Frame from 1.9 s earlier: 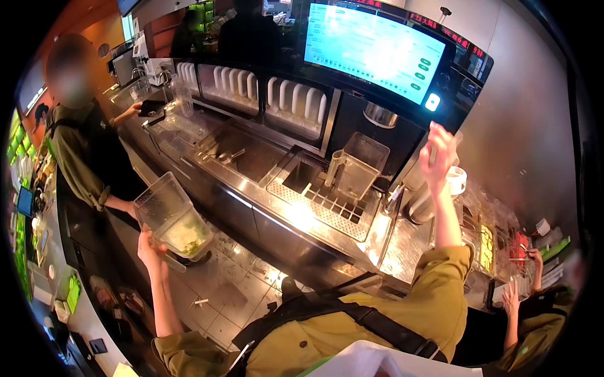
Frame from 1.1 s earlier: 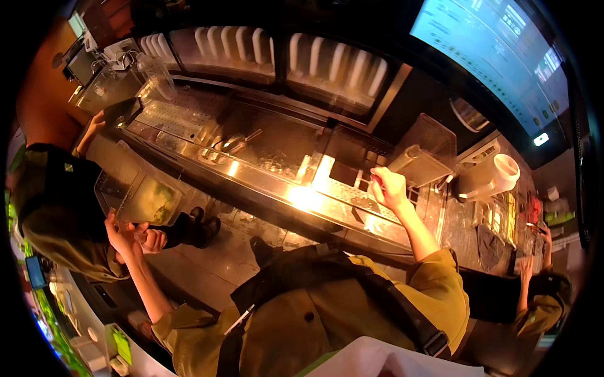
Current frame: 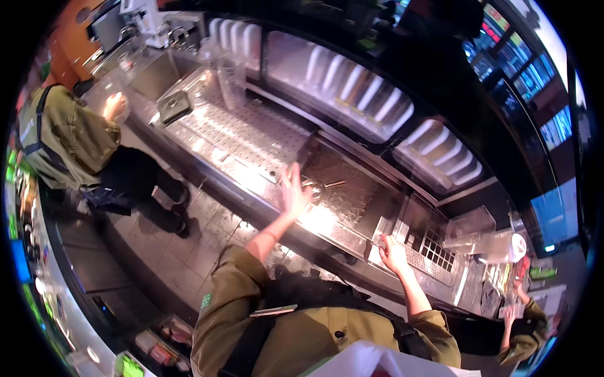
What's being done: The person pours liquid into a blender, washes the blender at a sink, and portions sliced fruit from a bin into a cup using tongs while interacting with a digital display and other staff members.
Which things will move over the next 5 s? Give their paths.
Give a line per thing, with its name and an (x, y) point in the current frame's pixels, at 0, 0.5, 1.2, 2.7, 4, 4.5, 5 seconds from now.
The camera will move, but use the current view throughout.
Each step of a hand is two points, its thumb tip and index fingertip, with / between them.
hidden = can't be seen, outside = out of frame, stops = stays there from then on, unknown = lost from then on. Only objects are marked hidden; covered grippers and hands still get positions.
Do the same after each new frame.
left hand: (305, 187)/(291, 164) (345, 216)/(345, 194) (342, 217)/(338, 206) (369, 227)/(365, 218) (369, 226)/(363, 225) (368, 226)/(362, 226) (432, 221)/(429, 210)
right hand: (381, 248)/(382, 238) (398, 286)/(402, 279) (376, 279)/(398, 270) (545, 227)/(548, 229) (536, 228)/(540, 231) (542, 240)/(547, 241) (488, 271)/(496, 268)

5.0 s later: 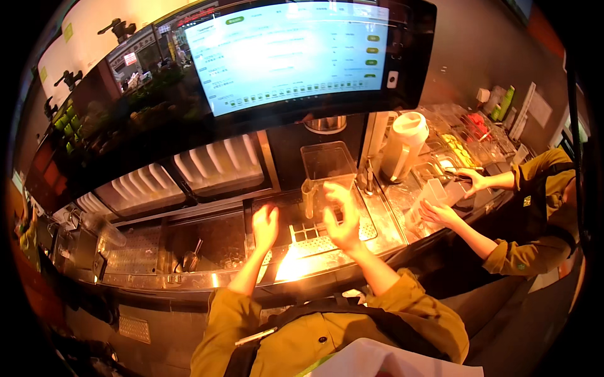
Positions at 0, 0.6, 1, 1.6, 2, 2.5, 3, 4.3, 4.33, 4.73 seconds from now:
clean clear blender jar: (329, 174) (327, 178) (311, 188) (338, 233) (307, 252) (286, 252) (369, 288) (493, 323) (493, 320) (487, 278)
left hand: (271, 212)/(265, 206) (316, 177)/(314, 179) (298, 184)/(297, 189) (305, 229)/(315, 219) (274, 260)/(282, 248) (254, 262)/(262, 247) (334, 285)/(348, 275) (481, 314)/(483, 304) (482, 312)/(483, 303) (495, 278)/(495, 275)
right hand: (329, 209)/(329, 197) (339, 212)/(338, 203) (354, 307)/(358, 300) (378, 316)/(382, 312) (303, 149)/(310, 109) (249, 130)/(251, 90) (443, 355)/(453, 351) (510, 352)/(514, 349) (510, 354)/(515, 350) (544, 333)/(536, 325)

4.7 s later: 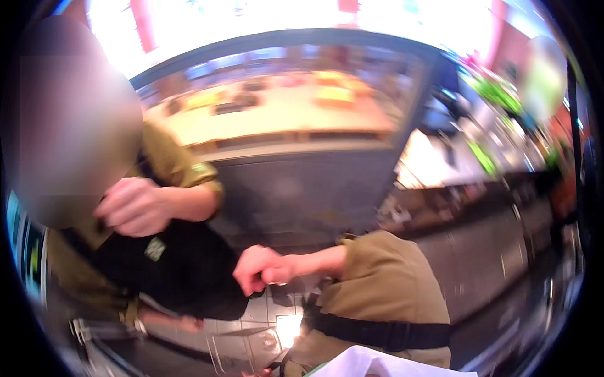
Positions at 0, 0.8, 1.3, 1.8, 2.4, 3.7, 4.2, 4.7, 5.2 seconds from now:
clean clear blender jar: (243, 351) (172, 359) (132, 357) outside stops
left hand: (234, 345)/(223, 337) (190, 375)/(181, 374) outside/(136, 376) outside outside (91, 362)/(91, 367) (95, 364)/(97, 369) unknown
right hand: (272, 279)/(257, 290) (157, 374)/(149, 371) (101, 298)/(102, 304) (120, 362)/(119, 363) (138, 376)/outside unknown

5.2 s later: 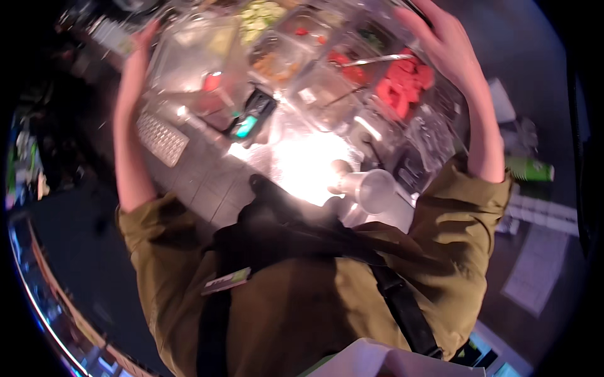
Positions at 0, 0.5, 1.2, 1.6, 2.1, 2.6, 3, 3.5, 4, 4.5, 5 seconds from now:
metal tongs: (400, 8) (443, 96) (434, 88) (435, 91) (442, 69) outside outside outside (416, 11) (419, 99) (414, 85)
watermelon slice: hidden hidden (426, 78) (427, 78) (428, 48) (257, 0) outside (235, 6) (213, 90) stops
left hand: (136, 34)/(159, 22) (129, 106)/(127, 96) (277, 133)/(271, 125) (274, 133)/(263, 121) (276, 149)/(272, 132) (285, 135)/(275, 120) (278, 128)/(264, 114) (289, 124)/(277, 106) (253, 172)/(250, 158) (148, 154)/(136, 148) (125, 131)/(107, 128)
right hand: (399, 13)/(399, 8) (440, 101)/(448, 112) (438, 97)/(444, 100) (439, 101)/(443, 102) (446, 87)/(444, 84) (323, 16)/(322, 4) (317, 10)/(317, 0) (299, 11)/(300, 0) (429, 34)/(429, 27) (421, 100)/(436, 110) (414, 89)/(419, 100)

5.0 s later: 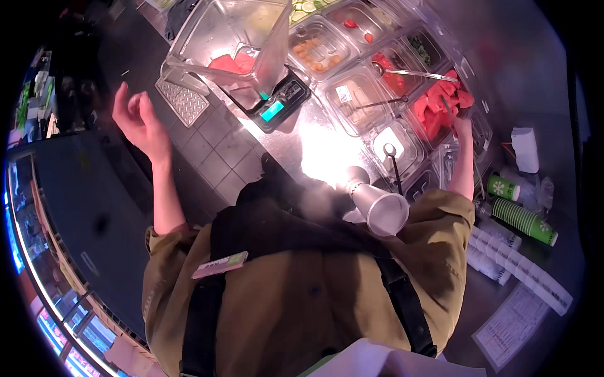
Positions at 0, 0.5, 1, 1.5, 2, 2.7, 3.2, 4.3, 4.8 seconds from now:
metal tongs: (450, 108) (457, 63) (418, 3) (452, 140) (440, 136) (290, 1) (511, 200) (447, 118) (435, 68)
watermelon slice: (442, 97) (430, 41) (228, 46) stops
long watermelon slice: hidden hidden hidden hidden hidden hidden hidden (441, 100) (373, 10)
left hand: (144, 96)/(125, 88) (156, 30)/(167, 13) (138, 40)/(159, 17) (116, 61)/(120, 49) (120, 58)/(125, 46) (166, 30)/(176, 15) (130, 32)/(142, 17) (136, 60)/(146, 49) (171, 58)/(175, 40)
right hand: (449, 112)/(452, 125) (476, 102)/(469, 89) (432, 31)/(443, 14) (454, 150)/(463, 150) (441, 139)/(446, 150) (328, 15)/outside (509, 215)/(506, 203) (451, 129)/(452, 131) (456, 99)/(462, 82)

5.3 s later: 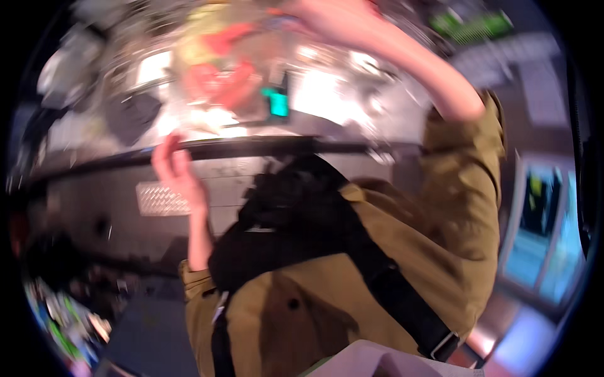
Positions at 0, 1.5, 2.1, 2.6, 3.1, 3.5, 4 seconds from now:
metal tongs: (278, 21) (484, 95) (509, 130) (496, 98) (343, 4) outside (369, 24)
clear plastic cup: hidden (411, 103) (450, 102) (407, 106) (282, 200) (298, 297) (267, 282)
long watermelon slice: (229, 39) (467, 74) (446, 97) (403, 102) (300, 205) (310, 289) (278, 273)
left hand: (181, 150)/(169, 135) (416, 79)/(408, 77) (443, 119)/(450, 83) (403, 121)/(401, 77) (299, 207)/(251, 202) (299, 298)/(282, 318) (269, 282)/(251, 307)
right hand: (288, 32)/(284, 20) (497, 113)/(489, 104) (517, 143)/(512, 137) (493, 111)/(486, 106) (347, 16)/(349, 12) outside (367, 28)/(376, 24)

